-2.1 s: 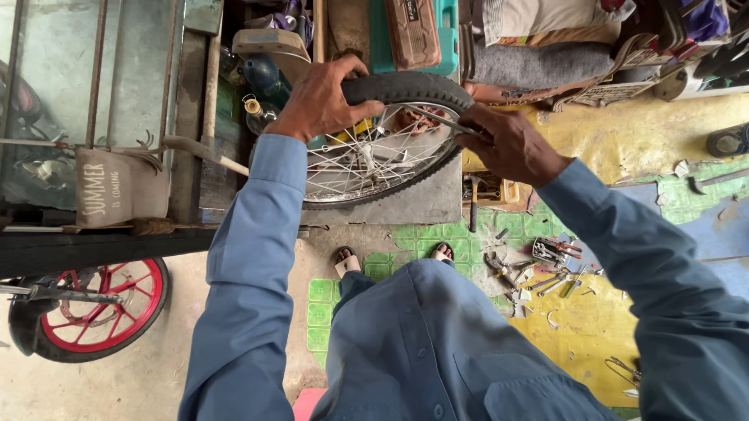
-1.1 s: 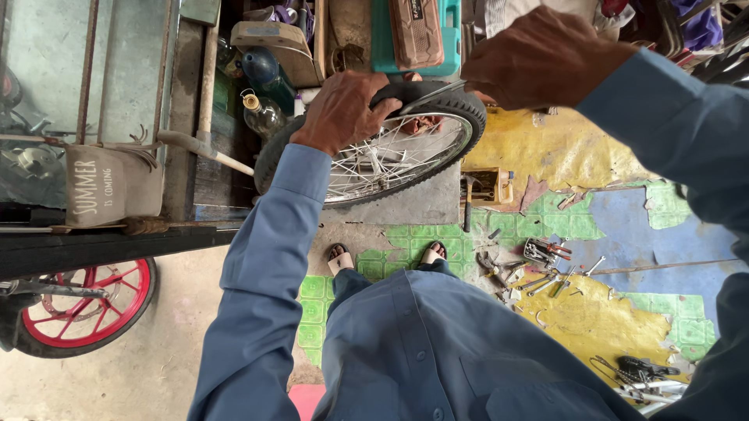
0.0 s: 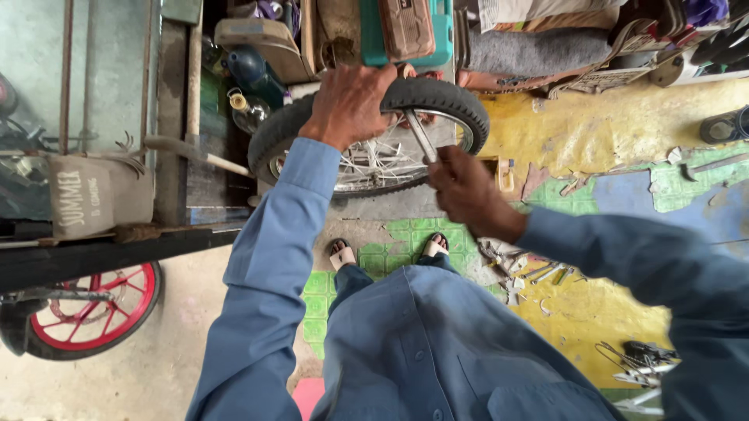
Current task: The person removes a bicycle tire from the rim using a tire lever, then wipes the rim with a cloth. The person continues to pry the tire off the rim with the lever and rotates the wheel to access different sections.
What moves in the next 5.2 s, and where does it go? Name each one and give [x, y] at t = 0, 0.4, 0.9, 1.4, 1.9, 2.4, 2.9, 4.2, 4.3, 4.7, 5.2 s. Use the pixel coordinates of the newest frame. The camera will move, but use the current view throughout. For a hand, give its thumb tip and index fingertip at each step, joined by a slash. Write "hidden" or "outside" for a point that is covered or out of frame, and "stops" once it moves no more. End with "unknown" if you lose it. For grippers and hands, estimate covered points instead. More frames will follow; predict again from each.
spoked bicycle wheel with black tire: [369, 140] [365, 138] [355, 131] [355, 133] [350, 144] [360, 147] [351, 137] [363, 128] [363, 126] [363, 126] [361, 141]
long flat metal tire lever: [426, 146] [412, 137] [436, 193] [475, 216] [479, 126] [468, 90] [413, 90] [407, 110] [401, 114] [393, 142] [463, 140]
left hand: [390, 114]/[386, 74] [390, 131]/[377, 78] [382, 74]/[361, 13] [377, 116]/[354, 76] [377, 136]/[344, 94] [334, 163]/[299, 124] [366, 106]/[346, 90] [382, 77]/[358, 71] [380, 75]/[356, 65] [377, 81]/[353, 64] [401, 119]/[386, 72]
right hand: [434, 167]/[438, 175] [418, 150]/[420, 142] [436, 202]/[449, 201] [471, 229]/[470, 234] [461, 142]/[477, 113] [443, 126]/[451, 95] [416, 108]/[419, 63] [425, 135]/[414, 104] [418, 142]/[409, 112] [407, 161]/[403, 140] [475, 157]/[470, 149]

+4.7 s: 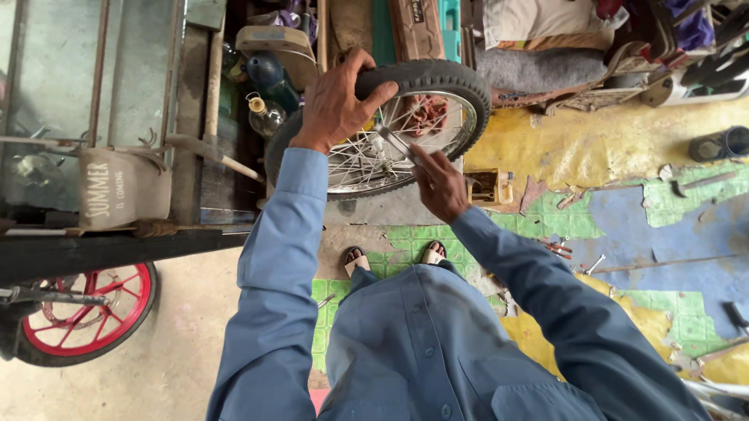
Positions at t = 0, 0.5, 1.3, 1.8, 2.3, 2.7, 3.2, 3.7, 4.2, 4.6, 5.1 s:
spoked bicycle wheel with black tire: [378, 131] [375, 146] [394, 150] [385, 140] [390, 137] [389, 136] [384, 141] [389, 142] [392, 140] [384, 135] [379, 150]
long flat metal tire lever: [404, 149] [473, 148] [517, 168] [523, 162] [521, 161] [492, 159] [455, 114] [452, 109] [442, 117] [418, 123] [472, 141]
left hand: [394, 89]/[371, 71] [415, 125]/[402, 80] [408, 134]/[404, 94] [390, 112]/[367, 82] [409, 110]/[382, 79] [412, 85]/[381, 87] [405, 102]/[384, 100] [418, 106]/[394, 104] [420, 103]/[388, 106] [417, 117]/[374, 74] [417, 134]/[386, 79]
right hand: [416, 168]/[414, 147] [484, 164]/[480, 156] [524, 161]/[516, 163] [537, 148]/[528, 146] [535, 147]/[523, 144] [489, 160]/[484, 152] [467, 129]/[463, 112] [467, 116]/[459, 104] [459, 131]/[450, 111] [417, 143]/[420, 119] [475, 154]/[470, 141]

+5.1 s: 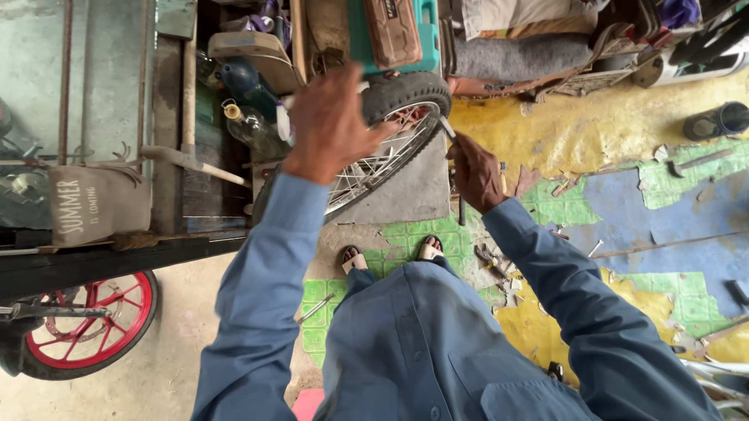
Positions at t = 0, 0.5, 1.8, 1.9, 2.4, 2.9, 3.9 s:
long flat metal tire lever: [452, 134] [455, 142] [405, 118] [395, 118] [429, 179] [452, 172] [432, 117]
left hand: [394, 132]/[359, 78] [381, 127]/[376, 90] [377, 99]/[356, 82] [373, 110]/[349, 76] [370, 120]/[334, 71] [376, 124]/[360, 99] [375, 104]/[347, 97]
right hand: [456, 148]/[450, 135] [468, 156]/[465, 149] [418, 131]/[413, 112] [402, 137]/[396, 123] [422, 166]/[408, 165] [458, 154]/[433, 155] [443, 129]/[436, 115]

